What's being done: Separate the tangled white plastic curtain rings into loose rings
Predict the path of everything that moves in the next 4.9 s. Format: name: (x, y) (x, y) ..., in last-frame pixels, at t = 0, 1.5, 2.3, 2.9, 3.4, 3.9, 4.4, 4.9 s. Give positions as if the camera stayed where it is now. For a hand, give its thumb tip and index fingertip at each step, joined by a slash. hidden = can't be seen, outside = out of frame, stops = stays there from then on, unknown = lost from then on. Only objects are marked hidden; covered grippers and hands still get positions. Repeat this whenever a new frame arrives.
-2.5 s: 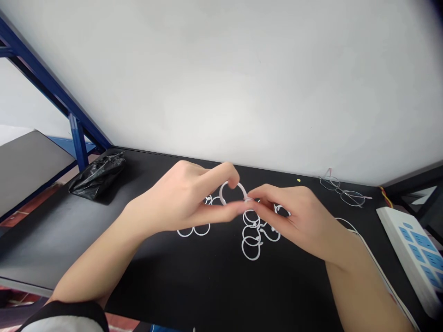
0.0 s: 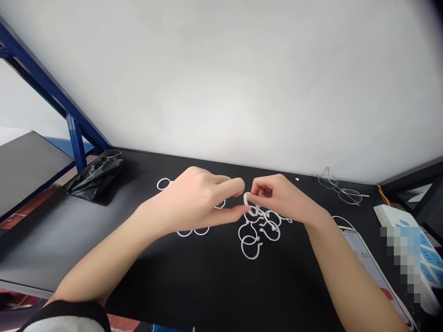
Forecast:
white plastic curtain ring: (250, 202) (239, 206) (231, 204) (228, 206) (231, 209) stops
left hand: (244, 204)/(230, 201) (259, 222)/(240, 202) (246, 210)/(233, 204) (243, 211)/(231, 206) (244, 210)/(239, 207) (244, 213)/(239, 207) (241, 211)/(237, 207) (239, 211)/(238, 210)
right hand: (248, 197)/(258, 204) (247, 217)/(251, 230) (241, 212)/(254, 228) (238, 215)/(243, 229) (244, 216)/(253, 228) (252, 220)/(253, 228) (257, 219)/(253, 226) (258, 218)/(253, 229)

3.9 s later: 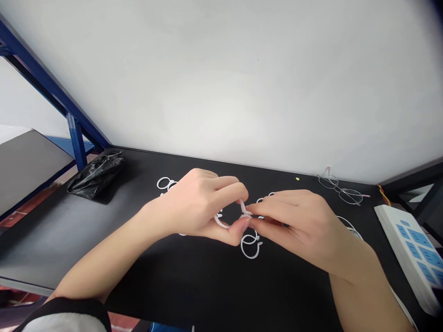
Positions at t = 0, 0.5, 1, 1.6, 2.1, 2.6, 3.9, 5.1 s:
white plastic curtain ring: (230, 212) (229, 211) (228, 213) (229, 212) (232, 204) (236, 213) (201, 201) hidden
white plastic curtain ring: (248, 234) (248, 234) (248, 234) (248, 234) (248, 234) (248, 234) (248, 234) (237, 228)
left hand: (244, 215)/(239, 209) (241, 212)/(236, 209) (238, 213)/(238, 211) (239, 212)/(237, 212) (242, 205)/(237, 203) (242, 214)/(234, 212) (193, 203)/(203, 198) (196, 208)/(212, 194)
right hand: (252, 222)/(253, 229) (257, 220)/(253, 227) (258, 220)/(253, 230) (257, 221)/(254, 232) (257, 209)/(273, 230) (255, 219)/(264, 237) (247, 226)/(245, 228) (239, 231)/(247, 230)

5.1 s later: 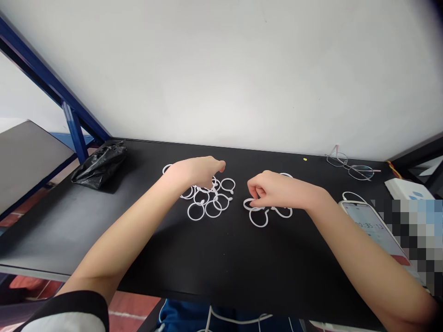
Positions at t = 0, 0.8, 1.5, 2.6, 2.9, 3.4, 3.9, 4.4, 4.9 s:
white plastic curtain ring: (251, 205) (251, 185) (251, 182) (259, 170) (261, 168) (252, 183) (244, 188) stops
white plastic curtain ring: (259, 217) (257, 192) (252, 192) (252, 219) stops
left hand: (208, 186)/(222, 173) (247, 195)/(236, 198) (237, 192)/(225, 190) (257, 200)/(256, 204) (269, 193)/(249, 173) (269, 203)/(260, 176) (255, 196)/(256, 180) (253, 193)/(256, 180) (252, 199)/(262, 181)
right hand: (255, 205)/(264, 203) (250, 189)/(270, 195) (252, 182)/(274, 192) (255, 174)/(281, 181) (260, 164)/(270, 179) (249, 177)/(265, 193) (258, 183)/(272, 203) (257, 195)/(286, 208) (265, 204)/(276, 221)

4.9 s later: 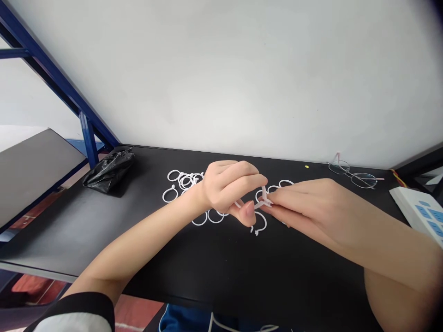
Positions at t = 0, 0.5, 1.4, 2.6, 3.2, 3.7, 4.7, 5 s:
left hand: (258, 205)/(266, 188) (272, 194)/(267, 185) (253, 196)/(263, 192) (246, 196)/(256, 193) (241, 204)/(257, 191) (233, 202)/(258, 188) (259, 166)/(254, 170) (251, 144)/(246, 155)
right hand: (269, 210)/(280, 226) (265, 203)/(273, 218) (266, 211)/(275, 222) (257, 212)/(269, 218) (263, 211)/(262, 212) (263, 210)/(264, 213) (258, 192)/(264, 202) (239, 184)/(240, 189)

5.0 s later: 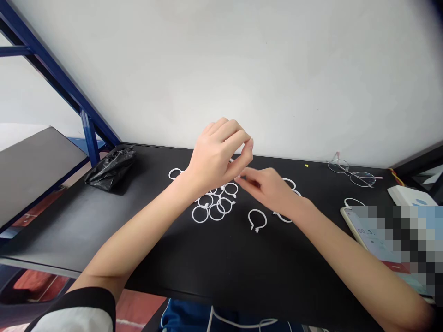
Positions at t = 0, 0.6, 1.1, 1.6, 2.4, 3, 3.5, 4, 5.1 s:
white plastic curtain ring: (258, 219) (258, 219) (253, 200) (263, 181) hidden hidden hidden hidden (240, 184)
left hand: (250, 142)/(246, 152) (252, 168)/(239, 176) (269, 177)/(253, 175) (288, 209)/(284, 159) (283, 193)/(271, 184) (274, 185)/(253, 173) (266, 169)/(251, 174) (266, 173)/(250, 179) (249, 195)/(239, 181)
right hand: (238, 181)/(240, 186) (248, 209)/(253, 207) (254, 192)/(261, 197) (256, 171)/(263, 176) (254, 179)/(261, 172) (254, 189)/(252, 184) (240, 186)/(264, 197) (241, 189)/(260, 202) (255, 184)/(258, 193)

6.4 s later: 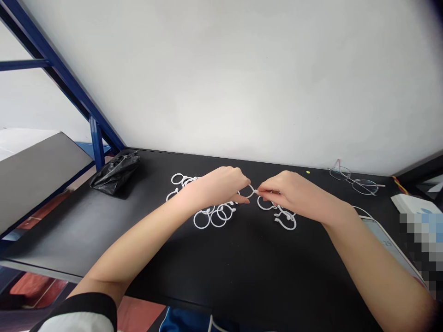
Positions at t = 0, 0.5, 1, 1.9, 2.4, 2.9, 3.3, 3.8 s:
white plastic curtain ring: (245, 190) (244, 188) (243, 189) (222, 197) hidden hidden hidden hidden
white plastic curtain ring: (265, 201) (265, 201) (265, 201) (265, 201) (265, 202) (258, 191) (253, 189) (250, 194)
left hand: (250, 201)/(238, 192) (245, 199)/(239, 190) (239, 196)/(243, 192) (214, 199)/(230, 194) (214, 202)/(230, 194) (231, 201)/(234, 187) (257, 201)/(239, 187) (260, 206)/(244, 197)
right hand: (260, 193)/(268, 203) (259, 193)/(271, 205) (256, 196)/(267, 208) (284, 213)/(277, 211) (283, 208)/(278, 210) (267, 198)/(269, 202) (263, 195)/(264, 203) (264, 194)/(264, 200)

